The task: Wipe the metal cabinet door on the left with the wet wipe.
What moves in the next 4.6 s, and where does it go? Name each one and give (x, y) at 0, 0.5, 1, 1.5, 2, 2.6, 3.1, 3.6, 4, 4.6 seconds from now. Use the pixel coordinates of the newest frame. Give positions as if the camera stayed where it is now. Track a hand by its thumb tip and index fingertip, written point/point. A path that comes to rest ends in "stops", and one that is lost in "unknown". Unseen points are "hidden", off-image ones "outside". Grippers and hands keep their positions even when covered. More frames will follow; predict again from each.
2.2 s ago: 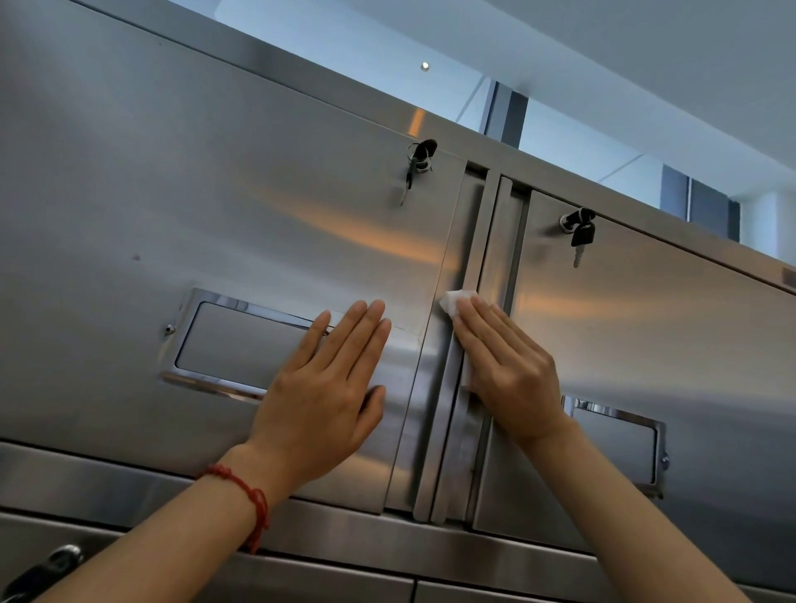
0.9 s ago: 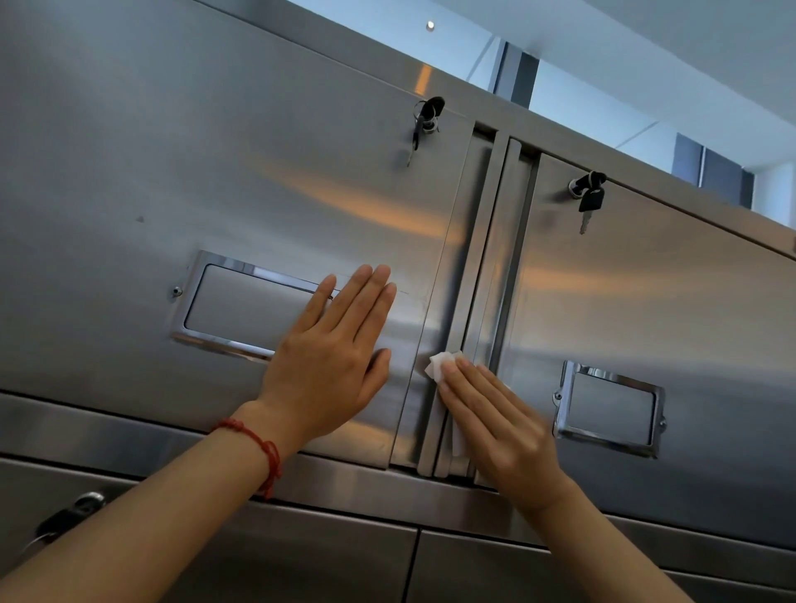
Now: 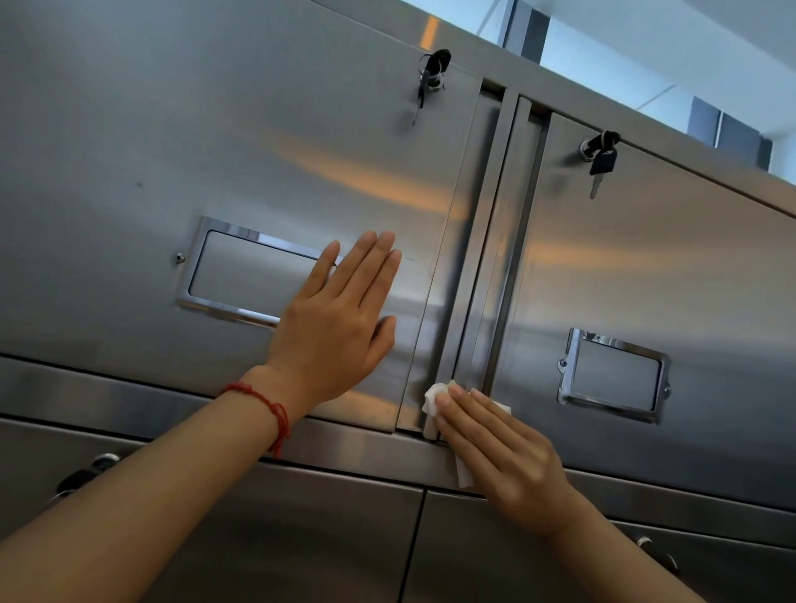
white wet wipe: (438, 398) (431, 429) (432, 424) (439, 349) (454, 291) (466, 233) (477, 193) (482, 174) (474, 210) (461, 263)
right hand: (451, 427)/(439, 405) (449, 461)/(431, 437) (453, 451)/(434, 429) (456, 374)/(447, 354) (469, 322)/(461, 297) (481, 264)/(474, 237) (495, 215)/(482, 196) (501, 202)/(486, 178) (486, 241)/(478, 218) (466, 304)/(465, 273)

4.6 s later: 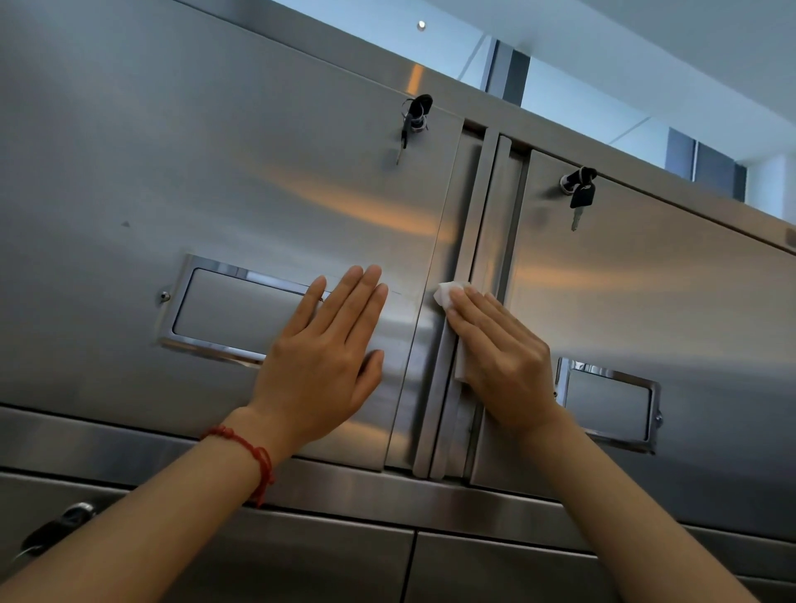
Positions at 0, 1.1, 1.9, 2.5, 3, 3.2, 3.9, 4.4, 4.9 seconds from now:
white wet wipe: (448, 295) (434, 351) (442, 581) outside outside outside outside outside outside
left hand: (380, 341)/(376, 281) (372, 374)/(373, 318) outside/(384, 547) outside outside outside outside outside outside
right hand: (454, 335)/(452, 305) (453, 387)/(440, 358) outside/(449, 590) outside outside outside outside outside outside

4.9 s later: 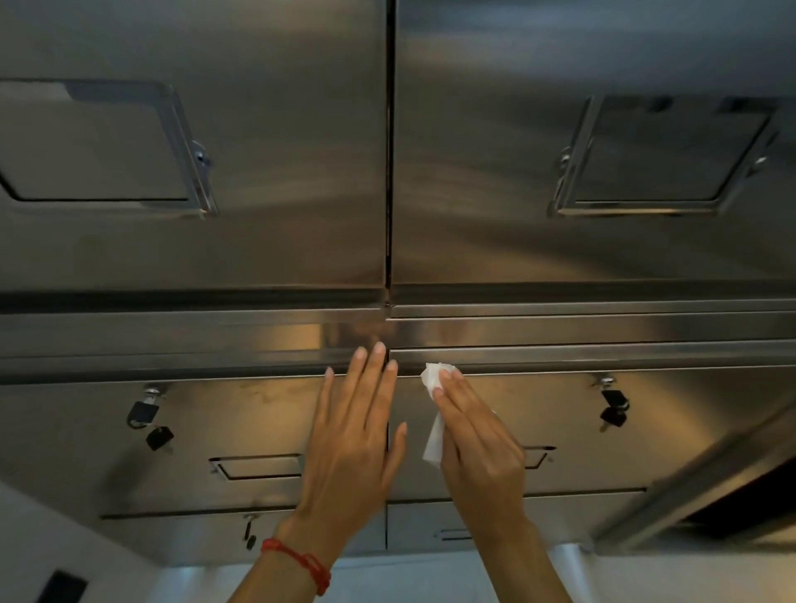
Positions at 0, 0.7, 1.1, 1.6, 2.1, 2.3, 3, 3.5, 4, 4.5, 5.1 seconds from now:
white wet wipe: (435, 378) (408, 353) (417, 352) (414, 353) (412, 352) (422, 353) (439, 354) (453, 354) (437, 356) (452, 357) (470, 357)
left hand: (399, 416)/(387, 360) (384, 373)/(366, 326) (387, 374)/(370, 328) (387, 376)/(369, 327) (387, 376)/(369, 326) (386, 377)/(368, 327) (401, 409)/(392, 359) (420, 424)/(410, 375) (419, 424)/(410, 375) (417, 425)/(408, 376) (413, 427)/(408, 375)
right hand: (447, 409)/(443, 383) (408, 377)/(409, 360) (421, 372)/(419, 355) (425, 372)/(413, 355) (430, 371)/(412, 350) (441, 368)/(421, 352) (459, 369)/(441, 352) (471, 373)/(455, 356) (457, 376)/(442, 359) (474, 374)/(458, 357) (487, 374)/(472, 362)

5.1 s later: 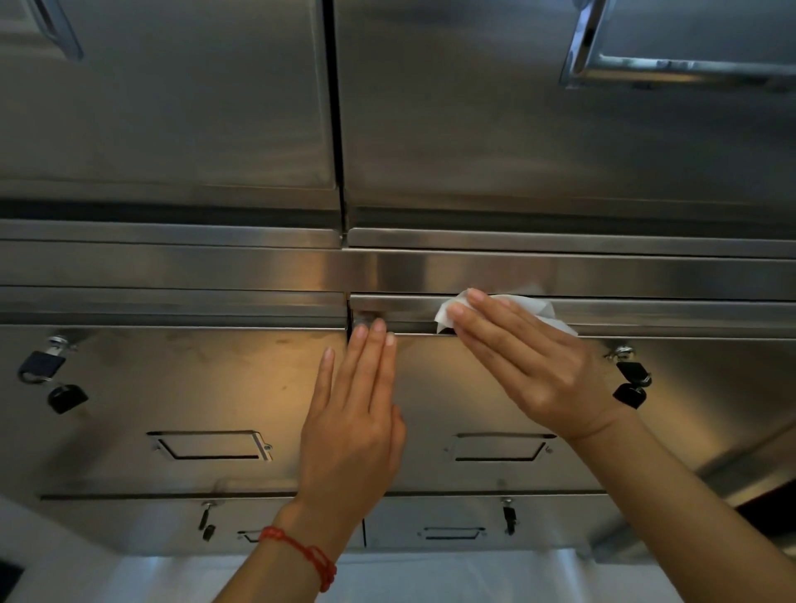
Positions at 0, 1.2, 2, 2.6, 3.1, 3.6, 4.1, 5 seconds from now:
white wet wipe: (455, 312) (467, 313) (479, 313) (502, 314) (496, 313) (499, 313) (528, 313) (546, 310)
left hand: (383, 400)/(379, 334) (390, 399)/(380, 334) (392, 399)/(380, 333) (400, 394)/(381, 333) (404, 392)/(382, 333) stops
right hand: (476, 335)/(457, 316) (493, 330)/(470, 314) (508, 331)/(486, 315) (528, 334)/(506, 316) (524, 332)/(502, 316) (528, 333)/(506, 317) (561, 330)/(537, 313) (578, 322)/(553, 308)

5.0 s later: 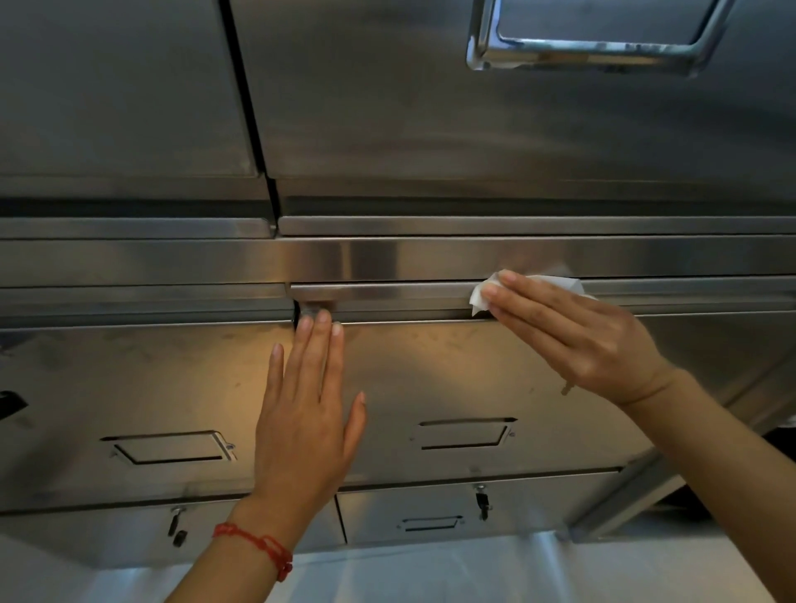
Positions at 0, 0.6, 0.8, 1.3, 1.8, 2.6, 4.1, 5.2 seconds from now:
white wet wipe: (489, 293) (495, 294) (499, 295) (486, 300) (508, 303) (531, 300) (548, 300) (571, 299)
left hand: (357, 384)/(330, 321) (358, 383)/(332, 321) (360, 383)/(332, 322) (360, 383)/(330, 322) (360, 385)/(330, 321) (359, 385)/(330, 321) (394, 384)/(366, 320) (482, 394)/(462, 328)
right hand: (520, 304)/(495, 291) (524, 306)/(500, 293) (532, 306)/(505, 293) (518, 321)/(491, 304) (540, 318)/(514, 304) (567, 317)/(536, 303) (588, 319)/(556, 301) (610, 317)/(579, 299)

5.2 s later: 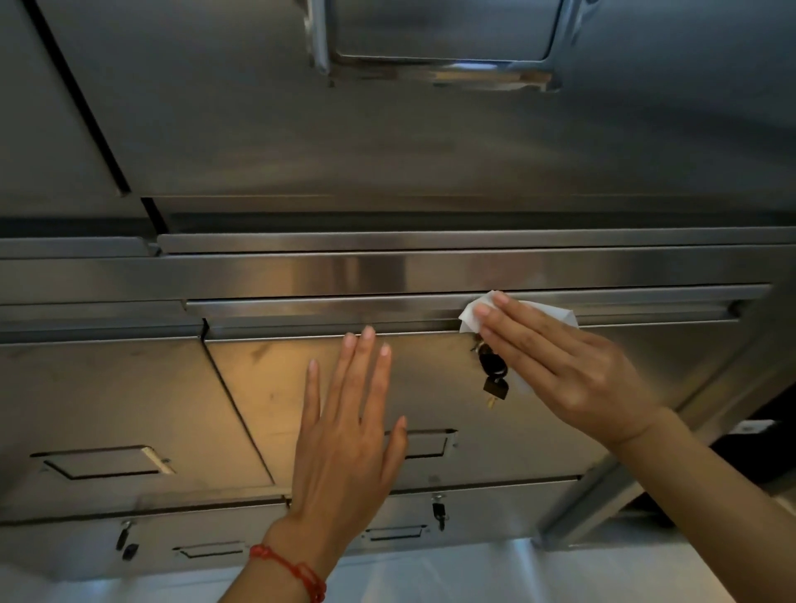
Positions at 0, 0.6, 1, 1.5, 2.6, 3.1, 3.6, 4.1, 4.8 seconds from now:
white wet wipe: (479, 312) (508, 311) (520, 309) (530, 310) (556, 308) (555, 308) (580, 307) (585, 306) (607, 305)
left hand: (397, 409)/(378, 342) (439, 392)/(413, 332) stops
right hand: (516, 331)/(487, 313) (546, 322)/(517, 309) (549, 319)/(525, 308) (561, 320)/(536, 308) (589, 322)/(563, 309) (589, 320)/(564, 307) (611, 323)/(587, 308) (613, 323)/(590, 308) (637, 322)/(611, 307)

